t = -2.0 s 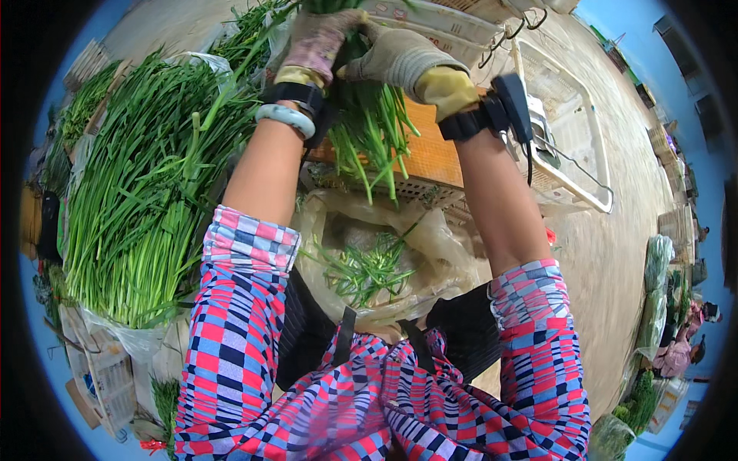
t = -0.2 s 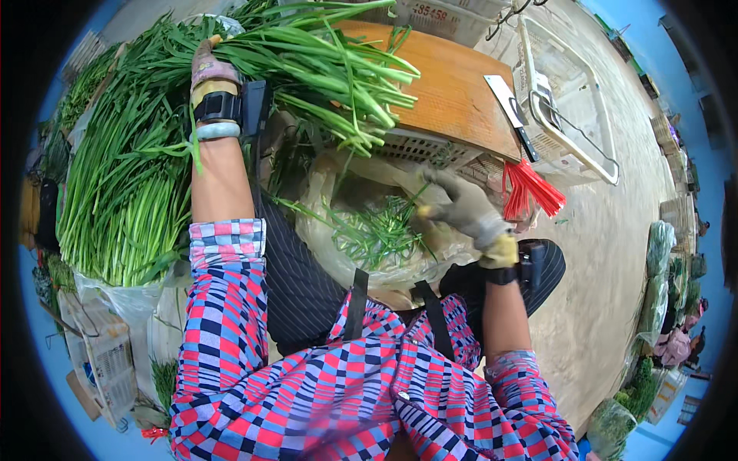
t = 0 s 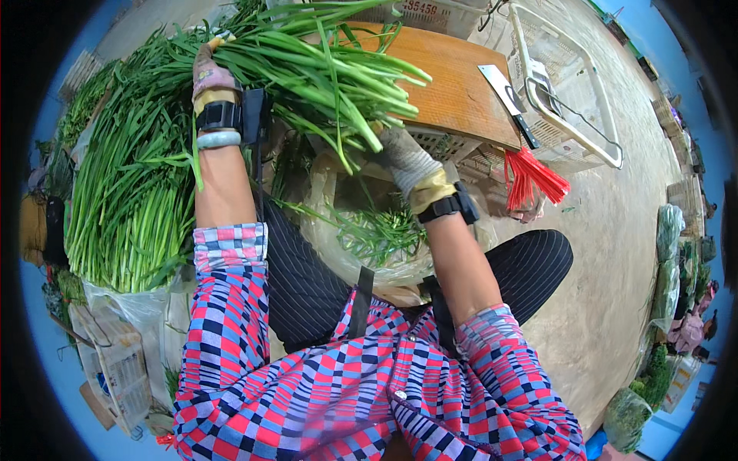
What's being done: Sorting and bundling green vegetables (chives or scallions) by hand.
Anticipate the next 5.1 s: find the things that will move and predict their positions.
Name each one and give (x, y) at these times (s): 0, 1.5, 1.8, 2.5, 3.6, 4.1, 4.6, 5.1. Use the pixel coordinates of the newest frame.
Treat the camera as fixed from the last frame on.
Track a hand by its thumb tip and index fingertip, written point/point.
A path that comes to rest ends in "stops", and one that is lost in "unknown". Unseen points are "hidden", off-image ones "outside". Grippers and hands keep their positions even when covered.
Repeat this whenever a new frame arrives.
bunch of green chives: (306, 69) (308, 61) (322, 62) (316, 64) (288, 83) (286, 82) (270, 84) (284, 88)
left hand: (205, 49)/(219, 37) (205, 38)/(219, 29) (218, 31)/(234, 24) (211, 29)/(224, 22) (188, 52)/(221, 8) (182, 51)/(208, 18) (168, 63)/(195, 21) (188, 54)/(219, 2)
right hand: (365, 134)/(365, 115) (405, 205)/(399, 194) (363, 157)/(364, 145) (395, 150)/(394, 132) (457, 166)/(441, 157) (396, 161)/(424, 119) (414, 200)/(421, 191) (391, 132)/(391, 127)

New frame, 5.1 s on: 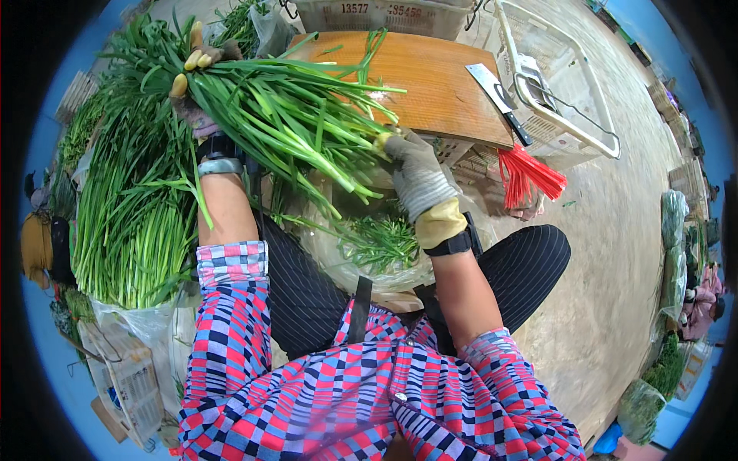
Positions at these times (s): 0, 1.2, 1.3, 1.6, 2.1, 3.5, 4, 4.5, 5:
bunch of green chives: (271, 106) (299, 95) (303, 93) (306, 96) (315, 98) (301, 83) (305, 95) (268, 127) (243, 150)
left hand: (176, 82)/(200, 28) (227, 63)/(236, 55) (235, 64)/(241, 55) (241, 67)/(239, 64) (236, 58)/(245, 59) (229, 64)/(226, 57) (211, 51)/(228, 45) (164, 85)/(183, 51) (147, 97)/(148, 111)
right hand: (379, 141)/(379, 135) (395, 149)/(392, 121) (389, 146)/(381, 116) (387, 131)/(380, 111) (383, 150)/(379, 132) (401, 221)/(412, 194) (370, 179)/(368, 168) (388, 145)/(362, 150) (426, 149)/(408, 147)

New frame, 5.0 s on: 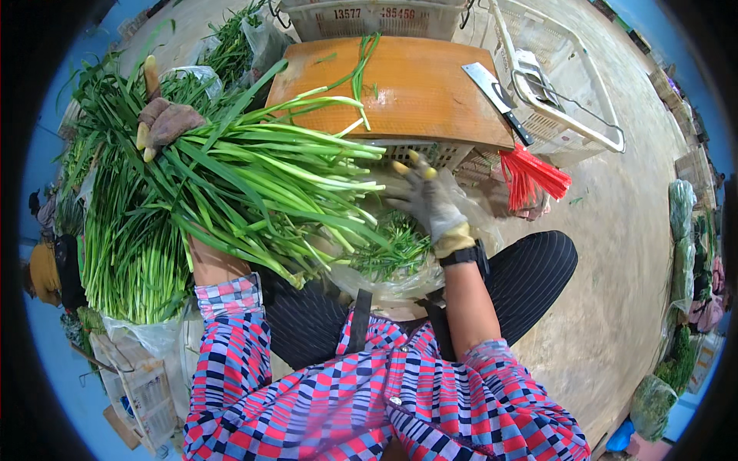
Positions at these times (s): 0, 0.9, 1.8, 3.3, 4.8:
bunch of green chives: (236, 173) (236, 167) (227, 166) (219, 151) (332, 80)
left hand: (138, 129)/(141, 141) (151, 109)/(148, 115) (134, 148)/(155, 68) (163, 117)/(186, 64) (328, 67)/(331, 52)
right hand: (423, 157)/(406, 155) (379, 170)/(368, 163) (397, 204)/(398, 181) (428, 194)/(433, 194) (398, 114)/(411, 81)

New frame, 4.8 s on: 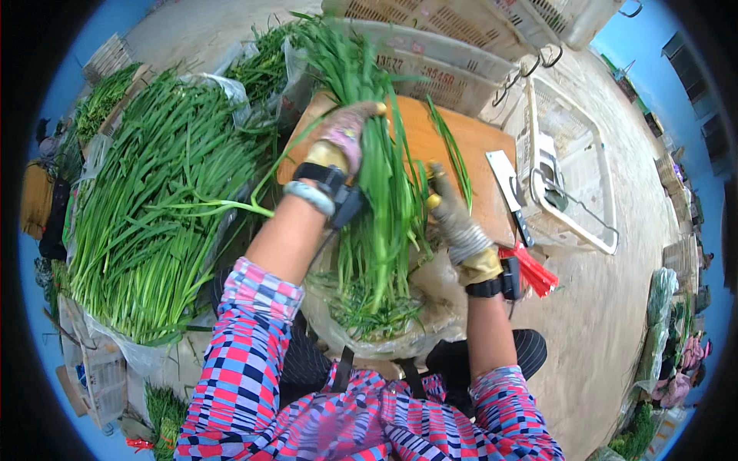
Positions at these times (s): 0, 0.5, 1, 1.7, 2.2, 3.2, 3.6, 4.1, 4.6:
bunch of green chives: (378, 173) (399, 164) (401, 177) stops
single chive stalk: (213, 206) (213, 206) (234, 190) (325, 229) (325, 181) stops
left hand: (365, 127)/(371, 112) (356, 138)/(364, 129) (350, 255)/(348, 242) (338, 200)/(344, 186) (340, 147)/(336, 134) (348, 222)/(334, 222) (340, 231)/(328, 228) (343, 226)/(339, 227) (330, 204)/(312, 192)
right hand: (419, 197)/(439, 163) (436, 178)/(456, 163) (274, 209)/(285, 208) (392, 291)/(388, 283) (414, 247)/(410, 255) (419, 236)/(409, 244) (404, 328)/(412, 330) (366, 248)/(373, 249) (382, 305)/(385, 295)

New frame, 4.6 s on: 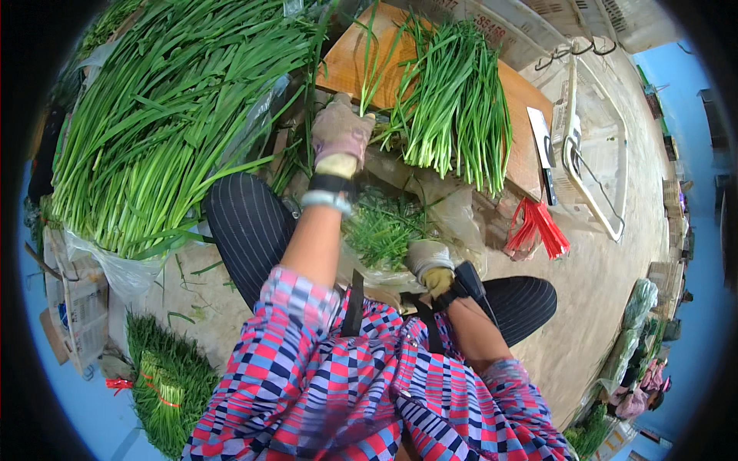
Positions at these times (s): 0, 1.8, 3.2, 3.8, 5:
left hand: (371, 117)/(351, 102) (424, 94)/(413, 94) (453, 109)/(430, 98) (413, 80)/(388, 85) (400, 105)/(388, 110)
right hand: (403, 234)/(406, 224) (428, 208)/(432, 209) (421, 207)/(418, 195) (421, 129)/(428, 124) (456, 148)/(458, 142)

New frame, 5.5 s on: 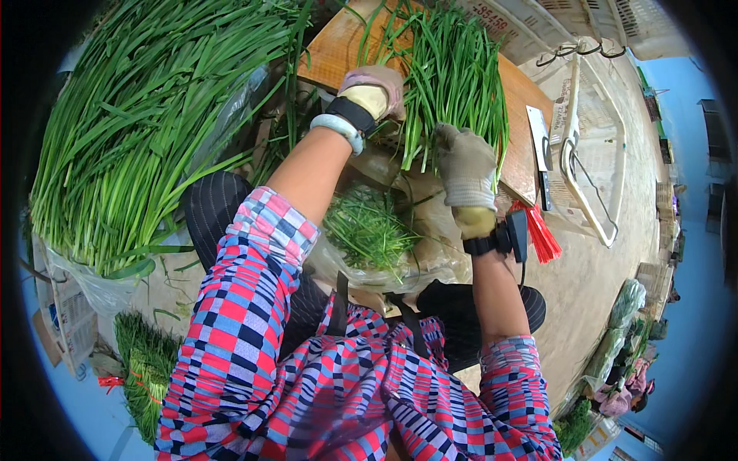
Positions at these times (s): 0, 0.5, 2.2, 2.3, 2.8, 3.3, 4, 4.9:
left hand: (397, 99)/(379, 95) (387, 94)/(366, 89) (371, 243)/(364, 235) (373, 173)/(364, 172) (421, 105)/(396, 95) (394, 132)/(382, 120) (398, 129)/(393, 127) (429, 140)/(392, 124)
right hand: (445, 142)/(440, 130) (370, 144)/(377, 147) (430, 147)/(435, 148) (408, 238)/(412, 238) (447, 150)/(454, 146) (459, 153)/(464, 136) (388, 245)/(382, 240) (384, 217)/(387, 211)

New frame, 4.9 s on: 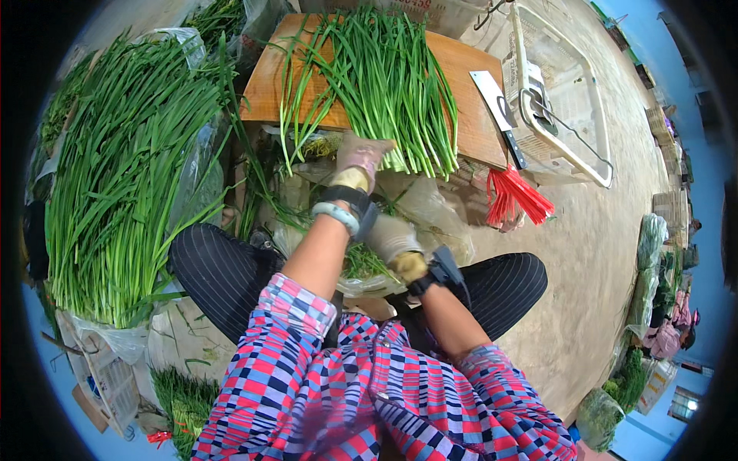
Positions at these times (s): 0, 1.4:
left hand: (376, 138)/(341, 135) (349, 140)/(324, 139)
right hand: (362, 224)/(365, 217) (387, 219)/(393, 214)

